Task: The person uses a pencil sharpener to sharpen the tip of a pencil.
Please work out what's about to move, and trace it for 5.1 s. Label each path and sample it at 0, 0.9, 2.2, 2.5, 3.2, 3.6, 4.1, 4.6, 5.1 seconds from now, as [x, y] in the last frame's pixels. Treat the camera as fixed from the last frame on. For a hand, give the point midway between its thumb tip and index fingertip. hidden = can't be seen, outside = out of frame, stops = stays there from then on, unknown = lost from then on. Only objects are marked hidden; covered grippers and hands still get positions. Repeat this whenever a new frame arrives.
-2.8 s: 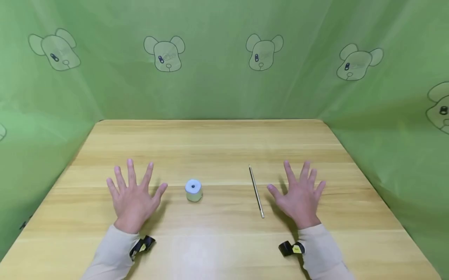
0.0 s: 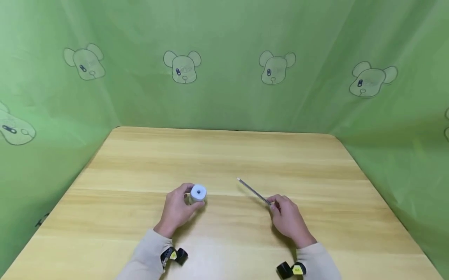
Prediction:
green pencil sharpener with blue cap: [198, 194] [199, 199] [207, 207] [209, 208] [207, 204] [208, 206] stops
dark striped pencil: [258, 194] [242, 201] [238, 206] [240, 208] [240, 204] [240, 207] [239, 211] [240, 204] [241, 210]
left hand: [210, 194] [214, 199] [223, 207] [224, 208] [223, 203] [225, 207] [225, 210] stops
right hand: [279, 202] [268, 204] [263, 206] [264, 207] [265, 206] [263, 209] [260, 214] [261, 205] [263, 213]

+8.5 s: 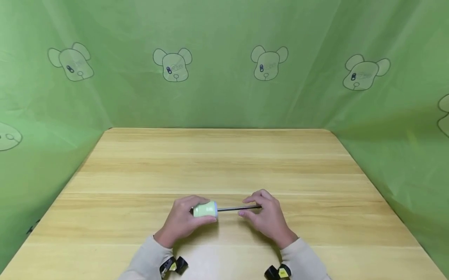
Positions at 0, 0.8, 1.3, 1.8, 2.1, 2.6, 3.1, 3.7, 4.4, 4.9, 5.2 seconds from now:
right hand: [252, 208] [254, 212] [253, 206] [255, 209] [254, 213] [254, 204] [255, 209] [255, 208] [262, 206] [256, 209] [253, 215]

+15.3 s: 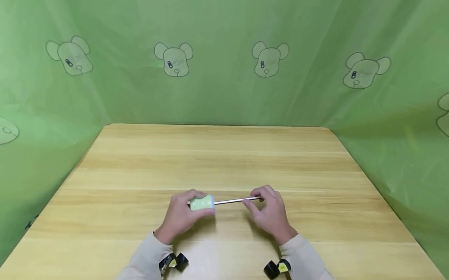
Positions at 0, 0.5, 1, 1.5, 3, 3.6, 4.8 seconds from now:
left hand: [222, 205] [222, 205] [224, 208] [222, 204] [222, 201] [222, 202] [220, 195]
right hand: [257, 199] [257, 204] [256, 211] [251, 199] [249, 201] [252, 206] [252, 200]

